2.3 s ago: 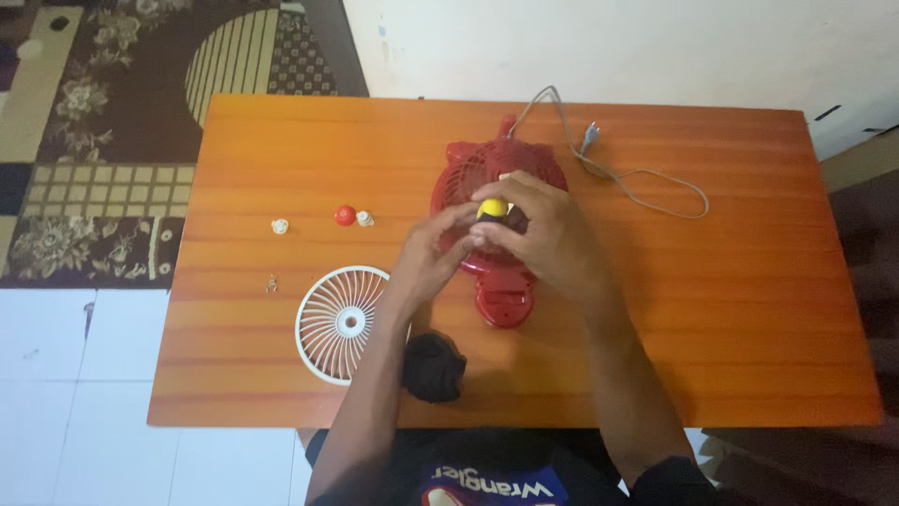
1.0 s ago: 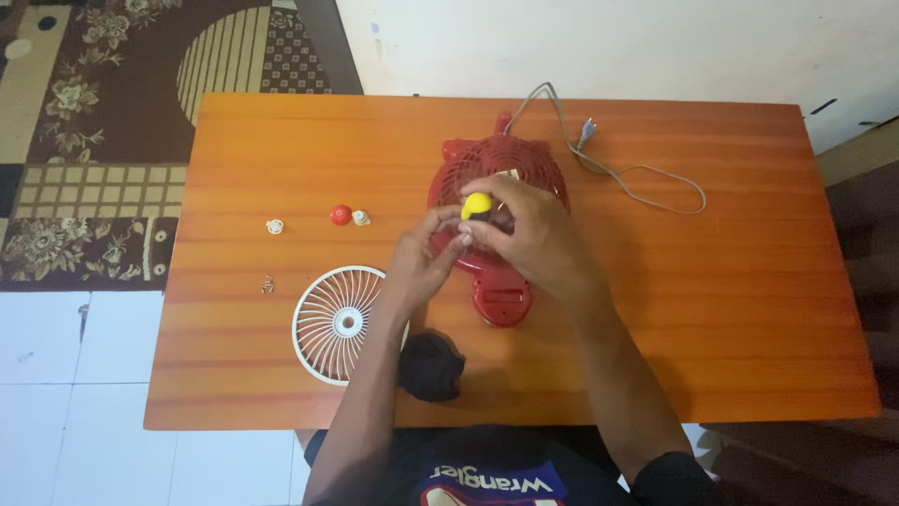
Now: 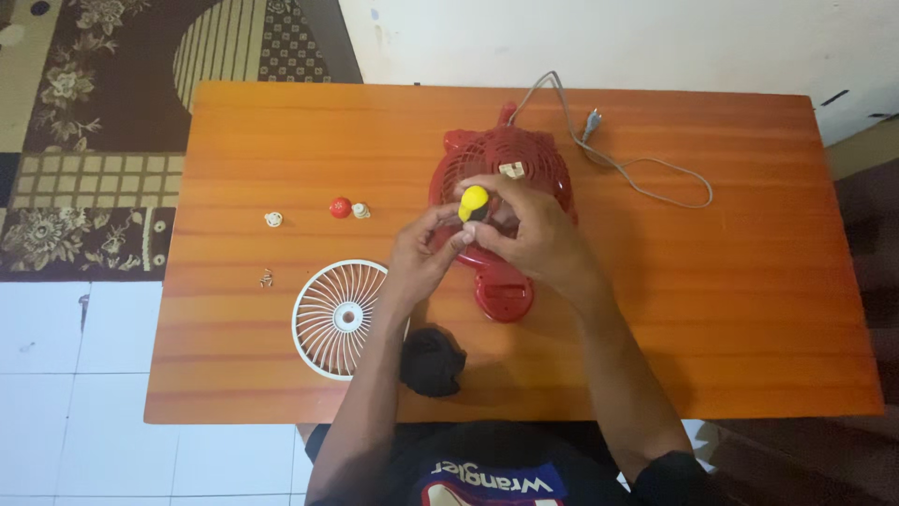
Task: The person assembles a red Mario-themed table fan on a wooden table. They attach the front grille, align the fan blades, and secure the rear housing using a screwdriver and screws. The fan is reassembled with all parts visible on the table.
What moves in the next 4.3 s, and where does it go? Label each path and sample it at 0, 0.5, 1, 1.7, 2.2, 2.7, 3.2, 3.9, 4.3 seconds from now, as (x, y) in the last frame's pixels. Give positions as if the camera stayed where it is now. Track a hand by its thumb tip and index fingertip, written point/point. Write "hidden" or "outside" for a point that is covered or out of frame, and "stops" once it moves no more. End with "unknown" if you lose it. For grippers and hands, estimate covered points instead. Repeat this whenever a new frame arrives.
red fan housing: (503, 200) (498, 203) (500, 201) (498, 192) (475, 164) (477, 165) (477, 164) (478, 168) (478, 173)
yellow and black screwdriver: (473, 207) (497, 208) (505, 211) (514, 210) (519, 215) (515, 220) (510, 221) (493, 205) (494, 203)
left hand: (470, 237)/(469, 209) (448, 255)/(449, 261) (453, 246)/(448, 238) (433, 205)/(434, 201) (411, 207)/(417, 194) (412, 206)/(421, 192) (415, 207)/(424, 196) stops
right hand: (469, 231)/(464, 186) (488, 222)/(498, 186) (499, 228)/(508, 192) (503, 226)/(514, 191) (509, 233)/(529, 191) (507, 236)/(524, 196) (504, 235)/(517, 196) (460, 232)/(463, 197) (486, 215)/(490, 182)

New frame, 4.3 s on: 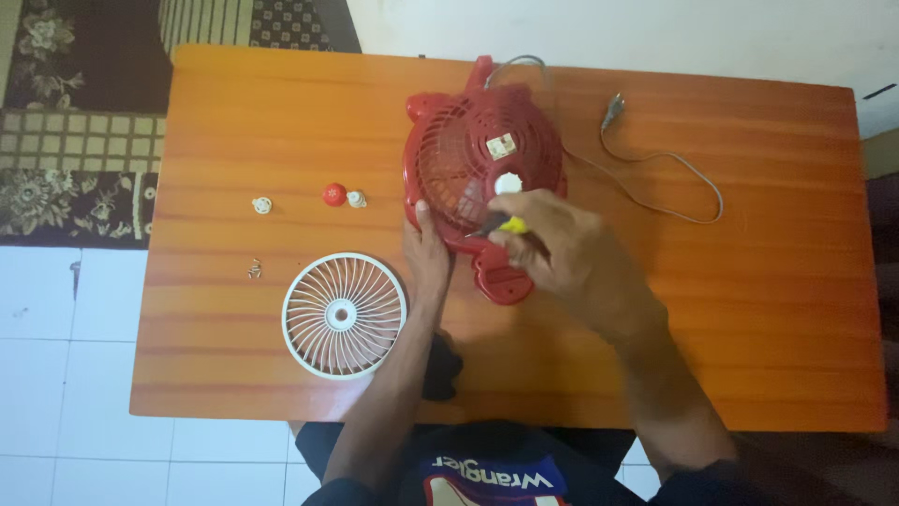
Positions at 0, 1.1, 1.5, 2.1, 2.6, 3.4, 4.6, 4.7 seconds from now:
red fan housing: (485, 169) (490, 177) (488, 171) (492, 174) stops
yellow and black screwdriver: (501, 224) (477, 212) (474, 204) (470, 206) (472, 194) stops
left hand: (419, 205)/(424, 194) (429, 203)/(432, 237) (422, 211)/(406, 222) (478, 227)/(478, 202) (475, 218)/(464, 196) (473, 226)/(467, 198) (466, 217)/(464, 198) (468, 220)/(464, 201)
right hand: (492, 237)/(497, 199) (471, 228)/(487, 198) (439, 223)/(492, 188) (480, 231)/(468, 170) (452, 217)/(481, 172) (452, 219)/(472, 176) (467, 228)/(457, 170) (466, 218)/(457, 170)

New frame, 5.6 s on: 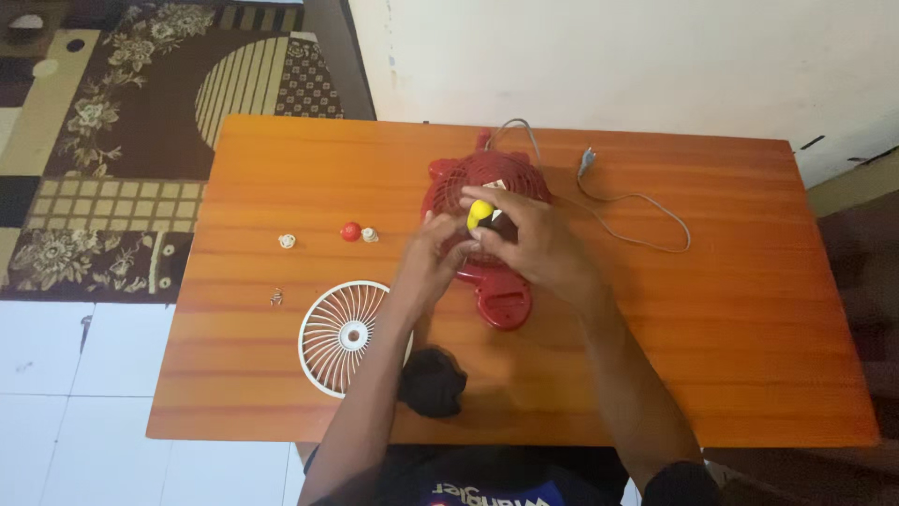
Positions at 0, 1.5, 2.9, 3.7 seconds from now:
yellow and black screwdriver: (479, 216) (550, 337) (445, 355) (445, 355)
left hand: (471, 246)/(473, 223) (481, 330)/(478, 319) (338, 309)/(337, 301) (278, 316)/(277, 311)
right hand: (476, 234)/(470, 189) (557, 348)/(560, 329) (470, 334)/(497, 294) (302, 318)/(292, 309)

